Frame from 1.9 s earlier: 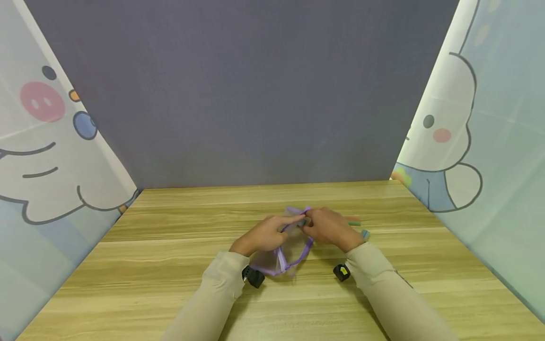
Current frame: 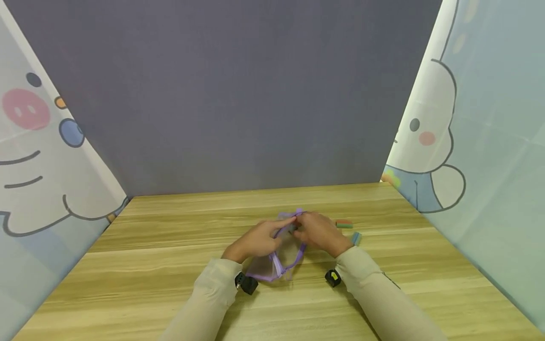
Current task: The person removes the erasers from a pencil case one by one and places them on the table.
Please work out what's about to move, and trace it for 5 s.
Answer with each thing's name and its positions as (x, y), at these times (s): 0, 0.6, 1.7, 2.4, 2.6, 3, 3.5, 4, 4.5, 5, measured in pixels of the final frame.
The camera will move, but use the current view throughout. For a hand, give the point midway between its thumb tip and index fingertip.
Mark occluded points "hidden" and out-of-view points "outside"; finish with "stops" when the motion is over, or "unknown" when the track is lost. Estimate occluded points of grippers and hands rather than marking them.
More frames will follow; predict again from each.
right hand: (292, 232) (292, 239) (291, 243) (296, 251) (297, 251) (296, 250) (301, 250) (301, 250) (302, 249) (297, 245)

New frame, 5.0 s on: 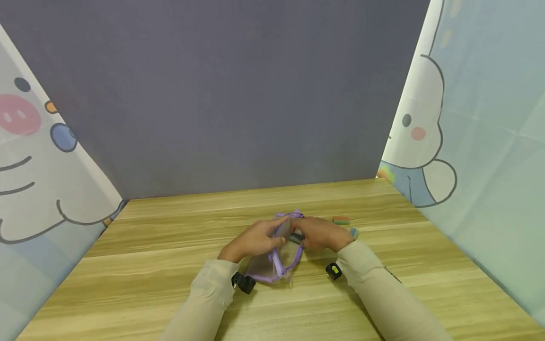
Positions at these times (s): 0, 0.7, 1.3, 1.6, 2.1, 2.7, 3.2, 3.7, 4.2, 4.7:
gray-blue eraser: (296, 238) (297, 239) (297, 238) (298, 237) (300, 238) (299, 237) (301, 233) (304, 230) (305, 227) (306, 225)
right hand: (295, 244) (292, 247) (292, 246) (294, 246) (297, 246) (297, 244) (298, 241) (301, 235) (303, 232) (303, 229)

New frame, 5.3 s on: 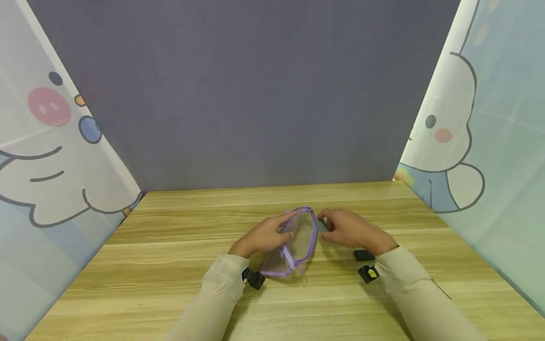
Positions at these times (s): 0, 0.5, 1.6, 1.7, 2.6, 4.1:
gray-blue eraser: (323, 225) (326, 227) (333, 232) (334, 233) (340, 243) (340, 247)
right hand: (320, 230) (324, 232) (332, 237) (333, 238) (341, 252) (343, 255)

